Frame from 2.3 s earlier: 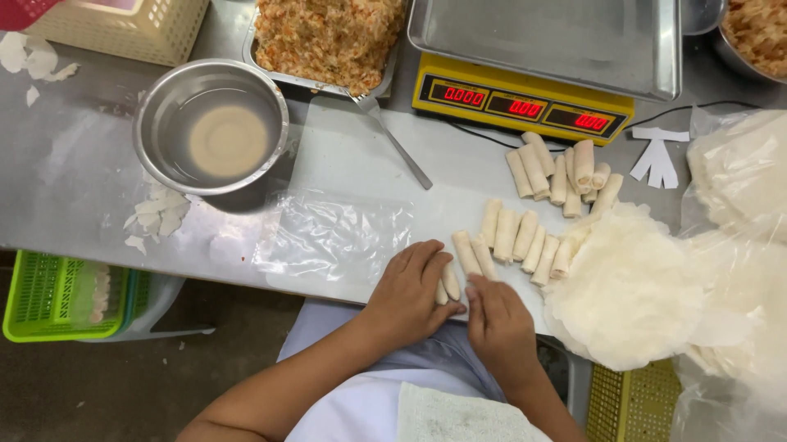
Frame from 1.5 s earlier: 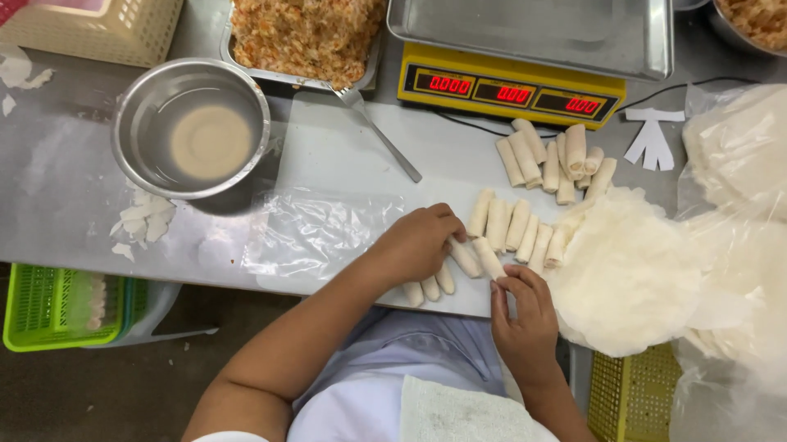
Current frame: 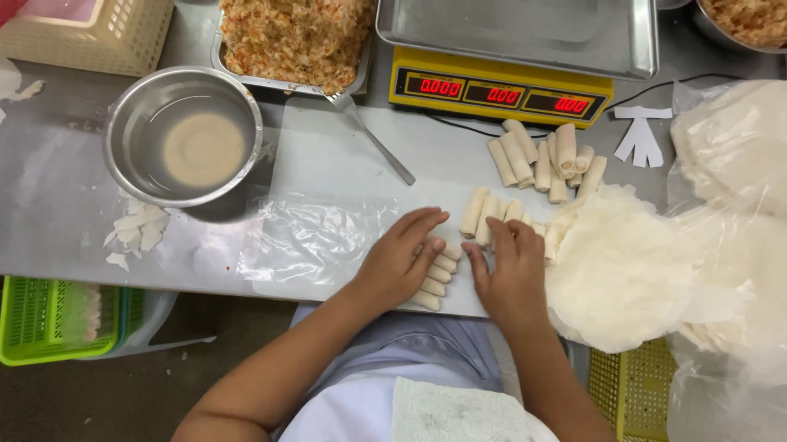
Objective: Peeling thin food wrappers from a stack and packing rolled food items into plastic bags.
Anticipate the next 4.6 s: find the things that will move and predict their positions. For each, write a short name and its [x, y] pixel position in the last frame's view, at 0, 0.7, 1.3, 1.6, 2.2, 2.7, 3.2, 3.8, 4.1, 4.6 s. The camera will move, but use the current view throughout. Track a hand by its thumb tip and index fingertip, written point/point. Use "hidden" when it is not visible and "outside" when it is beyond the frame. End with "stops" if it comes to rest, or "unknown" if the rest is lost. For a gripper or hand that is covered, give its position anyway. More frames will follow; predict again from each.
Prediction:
spring roll: [473, 211] [473, 200] [473, 207] [457, 192] [462, 207] [462, 202] [468, 187] stops
spring roll: [487, 217] [487, 217] [487, 217] [487, 217] [487, 217] [487, 211] [470, 232] [430, 225] [423, 226] [417, 233]
left hand: [441, 242]/[449, 212] [473, 212]/[468, 170] [478, 216]/[477, 179] [466, 202]/[452, 163] [467, 188]/[456, 179] [456, 172]/[453, 173] [455, 164]/[459, 162] [410, 315]/[419, 244] [443, 307]/[448, 244] [410, 231]/[409, 198]
right hand: [467, 245]/[490, 223] [475, 237]/[499, 207] [483, 243]/[489, 211] [549, 213]/[552, 190] [547, 217]/[558, 189] [501, 230]/[505, 212] [482, 255]/[474, 241] [453, 239]/[447, 228] [451, 231]/[432, 223] [477, 244]/[462, 215]

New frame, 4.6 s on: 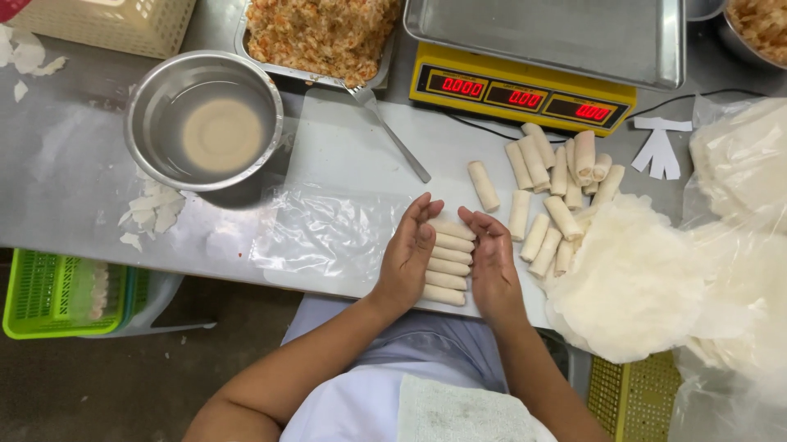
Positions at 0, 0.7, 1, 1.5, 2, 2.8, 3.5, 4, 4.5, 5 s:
row of spring rolls: [448, 263] [441, 253] [451, 251] [450, 262] [441, 270] [420, 264] [409, 257] [412, 255] [394, 268] [394, 268]
clear plastic bag: [331, 236] [319, 237] [337, 223] [338, 211] [334, 213] [342, 208] [341, 211] [346, 207] [348, 217] [360, 218]
spring roll: [453, 230] [450, 222] [465, 224] [457, 232] [440, 242] [426, 235] [416, 239] [430, 231] [422, 254] [422, 254]
left hand: [427, 229]/[426, 196] [392, 239]/[396, 223] [398, 238]/[407, 237] [421, 254]/[403, 228] [401, 245]/[418, 223] [383, 273]/[391, 255] [379, 284]/[377, 266] [392, 282]/[390, 280] [365, 308]/[365, 277] [331, 187]/[320, 179]
right hand: [494, 246]/[479, 216] [412, 295]/[420, 232] [418, 282]/[439, 232] [420, 306]/[432, 248] [421, 320]/[425, 269] [404, 302]/[432, 248] [390, 273]/[392, 258] [400, 278]/[431, 239] [445, 268]/[445, 258] [430, 247]/[426, 236]

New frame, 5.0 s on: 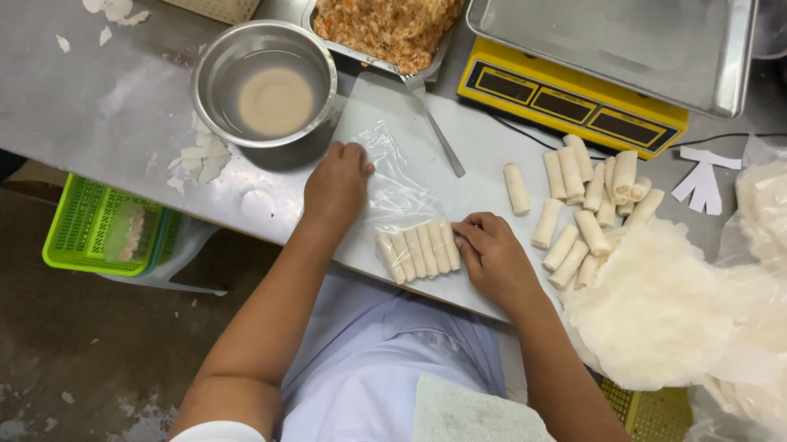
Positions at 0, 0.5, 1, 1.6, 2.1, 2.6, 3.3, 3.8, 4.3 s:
row of spring rolls: [418, 250] [418, 250] [431, 249] [421, 242] [425, 249] [440, 235] [437, 229] stops
clear plastic bag: [393, 199] [401, 198] [387, 189] [401, 190] [384, 194] [397, 193] [400, 181] [397, 160] [391, 157]
spring roll: [449, 243] [449, 243] [448, 244] [447, 238] [448, 223] [456, 210] [449, 200] stops
left hand: [370, 167]/[359, 159] [384, 133]/[380, 134] [453, 271]/[453, 227] [406, 243]/[389, 209] [402, 235]/[402, 215] [406, 224]/[417, 215] [399, 203]/[405, 192] [430, 180]/[427, 183] [391, 153]/[393, 154]
right hand: [457, 238]/[453, 228] [454, 243]/[454, 232] [454, 238]/[453, 231] [459, 246]/[458, 247] [393, 281]/[442, 216] [436, 279]/[468, 210] [431, 272]/[471, 204] [428, 277]/[464, 206] [423, 272]/[443, 189]

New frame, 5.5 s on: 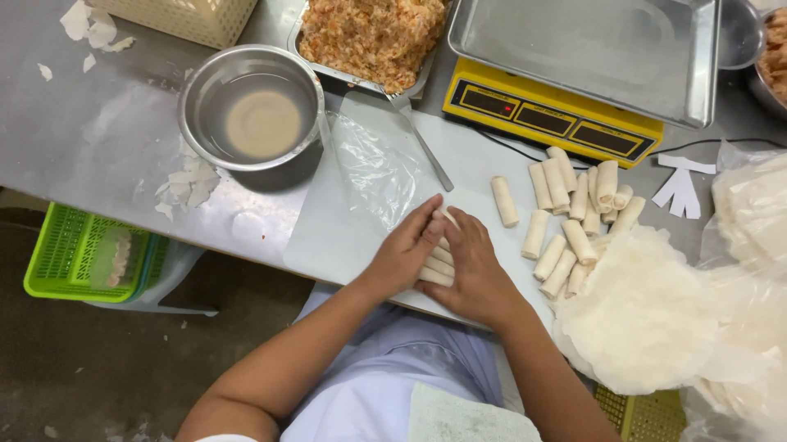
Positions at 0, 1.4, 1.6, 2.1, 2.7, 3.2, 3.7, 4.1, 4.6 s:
row of spring rolls: [439, 252] [364, 208] [311, 187] [209, 71] [213, 73] [179, 15] [350, 24] [482, 213] [449, 236]
clear plastic bag: [380, 172] [380, 172] [380, 172] [380, 172] [380, 172] [380, 172] [373, 166] [359, 170] [373, 167]
spring roll: [448, 219] [365, 180] [306, 157] hidden hidden hidden outside [476, 174] [442, 202]
left hand: [439, 224]/[439, 197] [339, 208]/[345, 179] [280, 194]/[281, 159] [259, 224]/[261, 211] [262, 220]/[265, 219] [272, 221]/[275, 222] [397, 232]/[399, 205] [395, 223]/[400, 219] [400, 227]/[407, 218]
right hand: [416, 290]/[436, 216] [389, 185]/[390, 145] [319, 152]/[327, 133] [187, 51]/[214, 40] [199, 81]/[217, 65] outside outside [498, 167]/[484, 198] [465, 194]/[455, 204]

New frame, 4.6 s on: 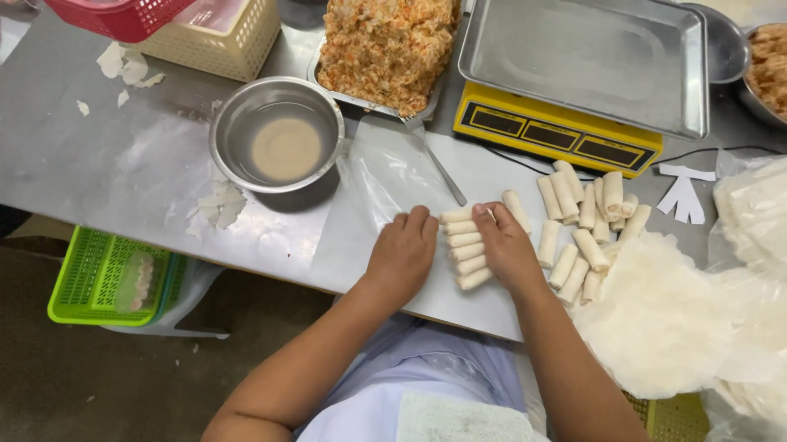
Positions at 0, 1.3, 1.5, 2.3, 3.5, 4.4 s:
row of spring rolls: [467, 247] [461, 254] [453, 245] [447, 244] [437, 246] [448, 246]
clear plastic bag: [391, 184] [387, 202] [386, 199] [391, 195] [392, 198] [398, 198]
left hand: [421, 240]/[426, 231] [418, 267]/[423, 246] [415, 273]/[420, 252] [414, 262]/[410, 251] [400, 237]/[399, 217] [413, 259]/[418, 242]
right hand: [481, 206]/[471, 216] [448, 298]/[464, 224] [432, 274]/[475, 222] [426, 260]/[448, 240] [420, 265]/[424, 247] [433, 290]/[460, 237]

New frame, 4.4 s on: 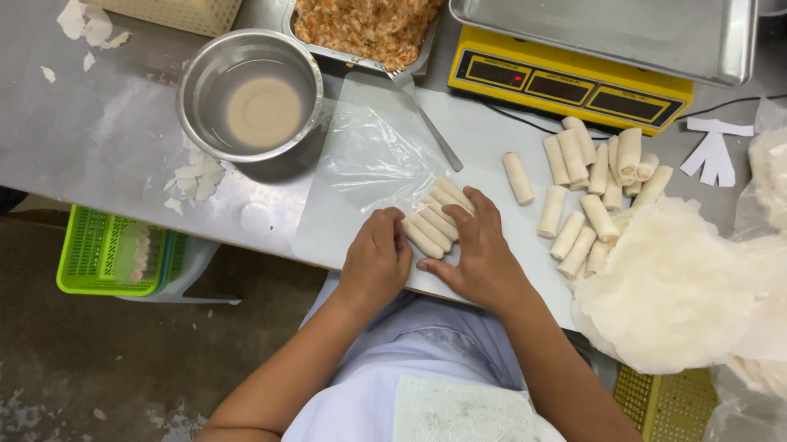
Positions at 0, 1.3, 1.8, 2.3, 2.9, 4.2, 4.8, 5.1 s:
row of spring rolls: [437, 219] [415, 231] [403, 233] [404, 246] [390, 213] [382, 185] [389, 200] [390, 193]
clear plastic bag: [380, 167] [377, 181] [385, 182] [399, 190] [394, 183] [379, 178] [393, 211] [401, 224]
spring roll: [454, 195] [426, 225] [428, 232] [434, 251] hidden [404, 177] [414, 182] [419, 186]
left hand: [397, 234]/[401, 216] [433, 256]/[431, 224] [431, 263]/[437, 228] [339, 170]/[344, 153] [425, 231]/[434, 219] [407, 199]/[406, 189] [385, 283]/[392, 276] [405, 299]/[406, 305]
right hand: [419, 267]/[447, 209] [435, 220]/[433, 216] [441, 239]/[437, 236] [450, 252]/[448, 253] [439, 254]/[437, 256] [423, 246]/[418, 223] [418, 280]/[406, 246] [401, 269]/[377, 232]

